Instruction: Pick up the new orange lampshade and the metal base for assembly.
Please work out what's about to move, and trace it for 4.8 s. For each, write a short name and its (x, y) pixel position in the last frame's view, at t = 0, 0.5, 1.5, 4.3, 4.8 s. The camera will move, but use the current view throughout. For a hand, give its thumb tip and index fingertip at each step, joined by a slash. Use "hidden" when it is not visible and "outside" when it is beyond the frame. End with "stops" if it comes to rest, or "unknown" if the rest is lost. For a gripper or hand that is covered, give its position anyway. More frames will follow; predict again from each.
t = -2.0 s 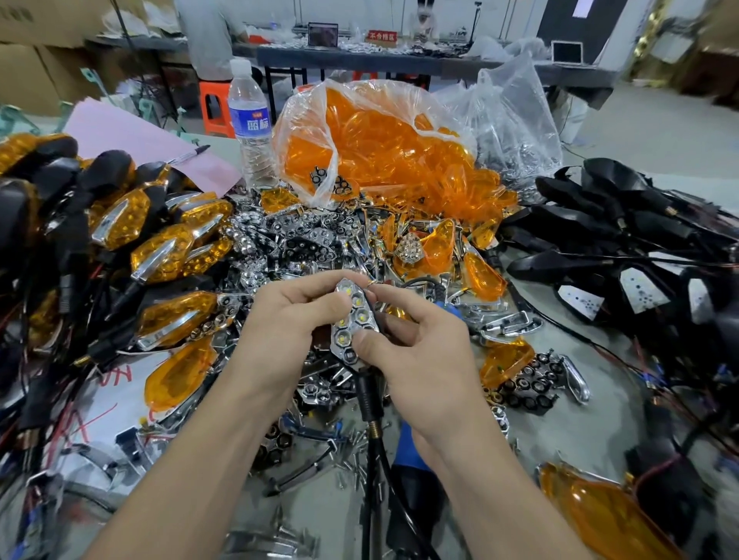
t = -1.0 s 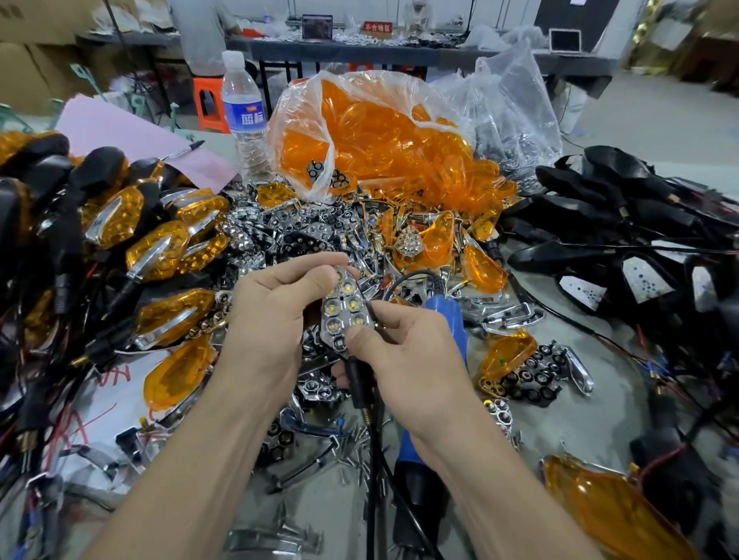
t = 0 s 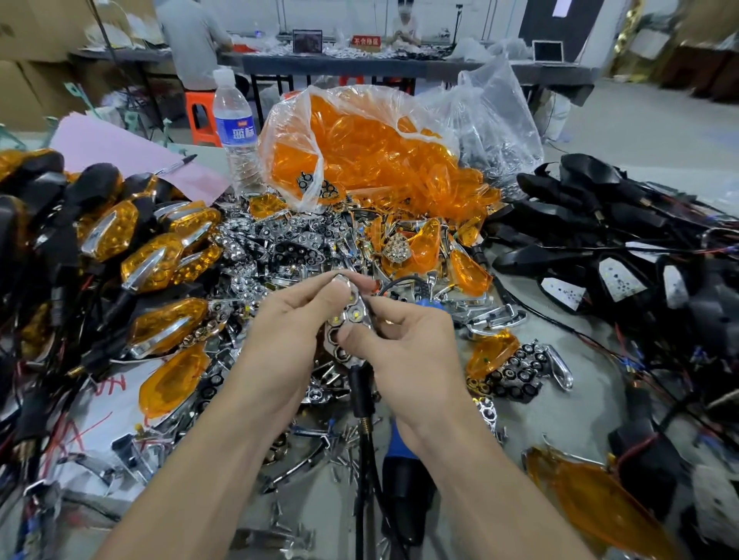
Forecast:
black turn signal housing with LED reflector and cable: (348, 320) (345, 323) (348, 345) (354, 314) (356, 316)
orange lampshade with chrome trim: (492, 354) (492, 354) (358, 325) (366, 302) (364, 302)
left hand: (345, 283)/(371, 287) (343, 278)/(372, 301) (338, 284)/(348, 312) (347, 305)/(361, 268) (354, 302)/(366, 265)
right hand: (334, 330)/(328, 305) (335, 321)/(336, 334) (348, 332)/(365, 320) (364, 344)/(358, 277) (353, 331)/(360, 279)

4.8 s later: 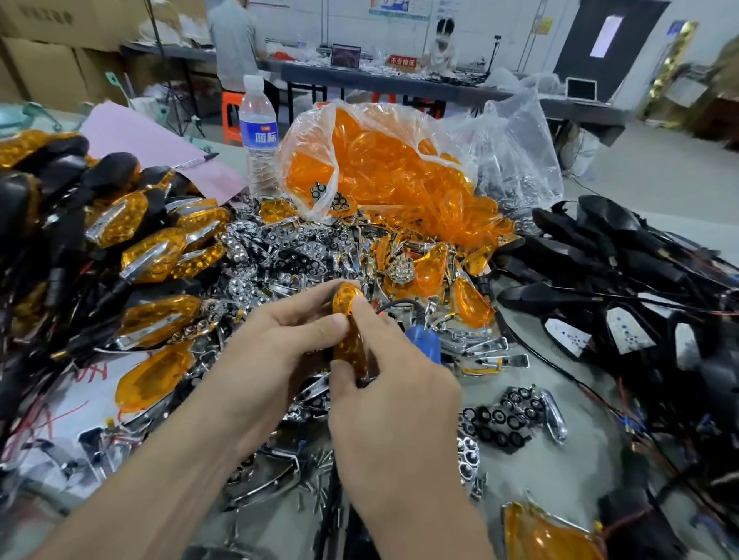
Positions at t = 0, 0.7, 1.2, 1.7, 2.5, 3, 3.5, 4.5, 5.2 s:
black turn signal housing with LED reflector and cable: (344, 337) (339, 336) (335, 334) (344, 321) (363, 322) (379, 331) (434, 299) (357, 323) (358, 323)
orange lampshade with chrome trim: (351, 326) (347, 318) (336, 314) (346, 302) (398, 292) (406, 340) (440, 316) (348, 352) (348, 361)
left hand: (342, 323)/(360, 287) (335, 300)/(356, 280) (328, 293)/(349, 281) (367, 315)/(355, 260) (392, 341)/(395, 269) (366, 362)/(399, 301) (346, 309)/(355, 292) (350, 314)/(391, 297) (361, 325)/(385, 292)
right hand: (340, 352)/(354, 300) (342, 329)/(341, 301) (333, 327)/(333, 289) (325, 337)/(326, 299) (385, 324)/(380, 302) (381, 367)/(387, 308) (428, 308)/(448, 291) (353, 328)/(342, 299) (362, 327)/(339, 303)

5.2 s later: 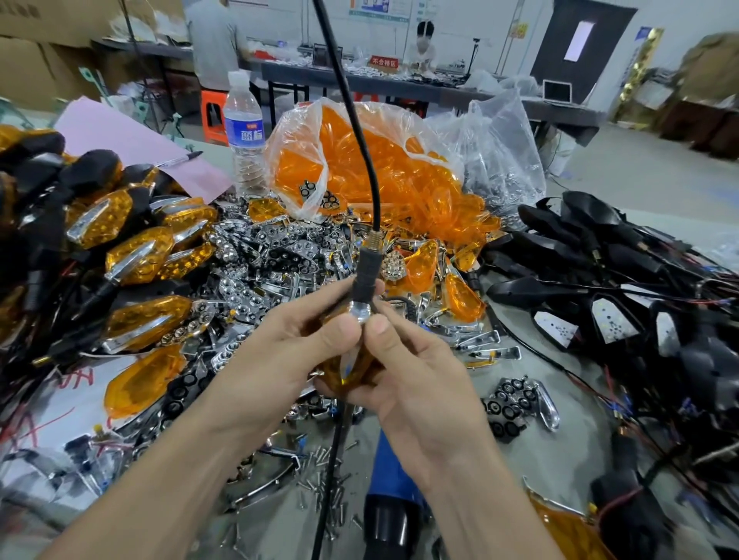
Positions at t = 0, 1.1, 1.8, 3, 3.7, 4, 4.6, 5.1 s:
black turn signal housing with LED reflector and cable: (358, 318) (359, 299) (360, 310) (290, 330) (315, 339) (341, 332) (363, 328) (338, 315)
orange lampshade with chrome trim: (349, 356) (337, 295) (340, 330) hidden hidden (326, 316) (358, 295) (319, 300)
left hand: (362, 319)/(383, 287) (362, 302)/(372, 279) (382, 319)/(385, 303) (280, 275)/(318, 309) (302, 282)/(321, 327) (305, 279)/(367, 291) (343, 299)/(363, 291) (367, 335)/(366, 319)
right hand: (363, 321)/(337, 299) (353, 354)/(361, 290) (396, 306)/(370, 305) (322, 399)/(333, 411) (339, 341)/(332, 336) (327, 355)/(334, 354) (358, 335)/(373, 332) (340, 339)/(345, 335)

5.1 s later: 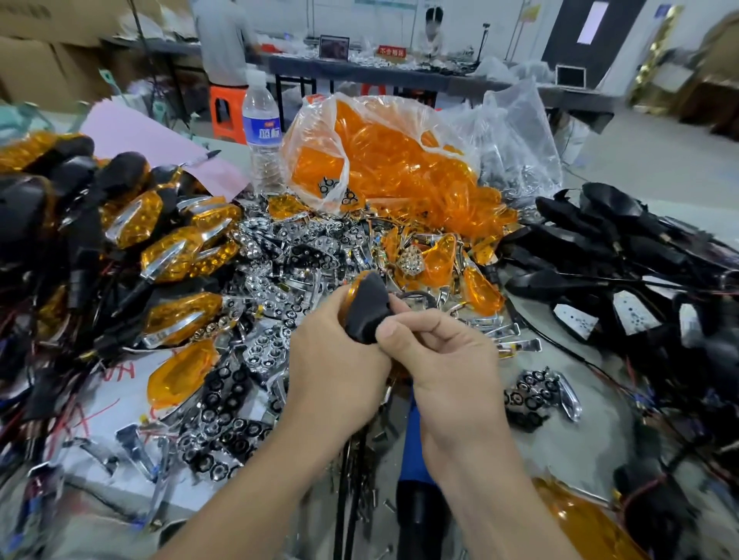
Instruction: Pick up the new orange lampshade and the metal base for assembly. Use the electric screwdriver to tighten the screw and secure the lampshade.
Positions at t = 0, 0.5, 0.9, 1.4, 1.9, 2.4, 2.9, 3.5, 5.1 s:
black turn signal housing with LED reflector and cable: (368, 309) (373, 321) (388, 318) (366, 341) (362, 329) (336, 344) (306, 349) (320, 362) (296, 361)
orange lampshade with chrome trim: (350, 296) (354, 312) (369, 308) (348, 326) hidden hidden hidden hidden hidden
blue electric screwdriver: (417, 445) (417, 445) (417, 445) (417, 445) (417, 445) (435, 416) (511, 282) (601, 270) (596, 287)
left hand: (397, 329)/(395, 314) (402, 336)/(390, 343) (429, 347)/(414, 346) (408, 360)/(394, 357) (393, 364)/(365, 378) (366, 372)/(337, 390) (334, 380)/(308, 398) (349, 391)/(324, 407) (321, 389)/(284, 400)
right hand: (370, 333)/(378, 330) (422, 306)/(416, 292) (413, 319)/(416, 308) (386, 334)/(386, 334) (415, 327)/(452, 376) (398, 414)/(452, 409) (464, 352)/(469, 287) (528, 279)/(543, 264) (462, 376)/(479, 304)

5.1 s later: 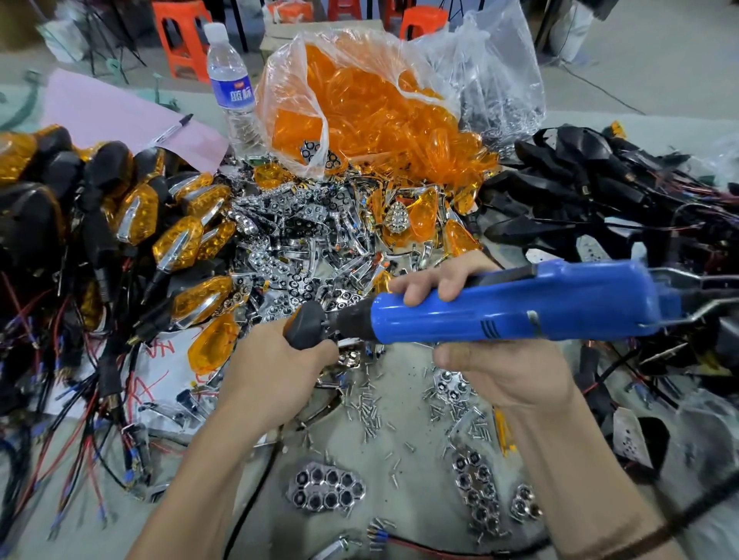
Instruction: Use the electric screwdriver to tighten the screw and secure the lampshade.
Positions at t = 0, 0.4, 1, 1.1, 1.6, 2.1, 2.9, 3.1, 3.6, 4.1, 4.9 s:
black turn signal housing with LED reflector and cable: (306, 327) (304, 337) (228, 335) (237, 331) (275, 319) (275, 309) (126, 280) stops
orange lampshade with chrome trim: hidden hidden hidden hidden (261, 302) (261, 296) (135, 280) stops
blue electric screwdriver: (502, 306) (485, 302) (470, 299) (455, 313) (414, 359) (419, 374) stops
orange lampshade: (385, 285) (385, 285) (385, 285) (385, 285) (385, 285) (385, 285) hidden hidden hidden hidden (432, 289)
chrome trim strip: hidden hidden hidden hidden hidden hidden hidden hidden (337, 279) (366, 281) (466, 309)
left hand: (330, 351)/(302, 361) (324, 364)/(303, 371) (214, 282)/(228, 336) (205, 290)/(244, 330) (287, 315)/(266, 317) (251, 297)/(263, 296) (250, 326)/(234, 288) (316, 322)/(299, 278) (322, 281)/(328, 270) (369, 291)/(374, 261) (423, 300)/(440, 268)

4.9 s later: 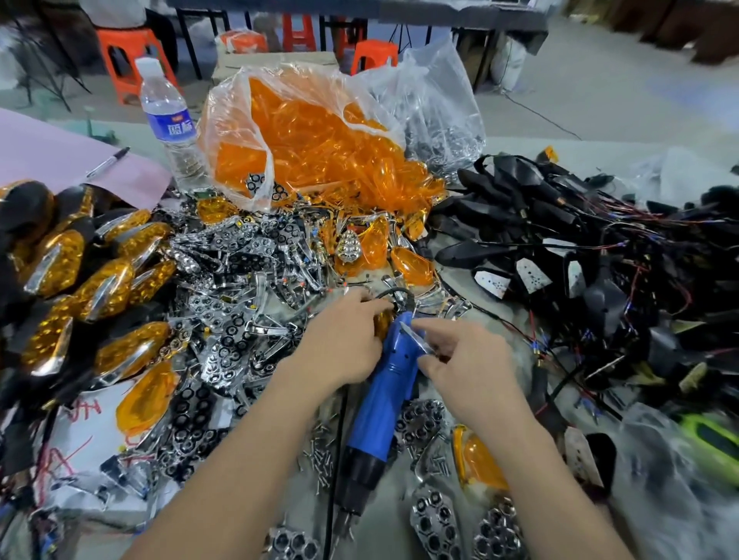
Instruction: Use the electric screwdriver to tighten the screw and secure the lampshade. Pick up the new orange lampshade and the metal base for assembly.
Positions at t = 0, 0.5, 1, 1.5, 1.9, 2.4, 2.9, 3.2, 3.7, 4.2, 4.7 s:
orange lampshade: (382, 321) (367, 321) (364, 323) (329, 300) (320, 334) (319, 340) (283, 335) (256, 343) (274, 323) (345, 332) (334, 318)
chrome trim strip: (417, 339) (406, 339) (390, 352) (403, 343) (342, 332) (333, 340) (300, 354) (259, 350) (278, 330) (351, 324) hidden
left hand: (376, 331)/(392, 297) (366, 317)/(370, 294) (366, 326)/(356, 312) (333, 309)/(342, 313) (325, 349)/(339, 327) (325, 363)/(341, 335) (294, 330)/(304, 333) (254, 340)/(253, 332) (267, 321)/(267, 307) (344, 343)/(347, 305) (343, 314)/(334, 279)
right hand: (419, 356)/(403, 313) (404, 357)/(409, 311) (388, 371)/(382, 340) (396, 358)/(399, 316) (345, 349)/(334, 314) (340, 358)/(325, 327) (302, 364)/(284, 328) (262, 370)/(261, 328) (274, 354)/(270, 339) (400, 356)/(388, 335) (523, 289)/(515, 273)

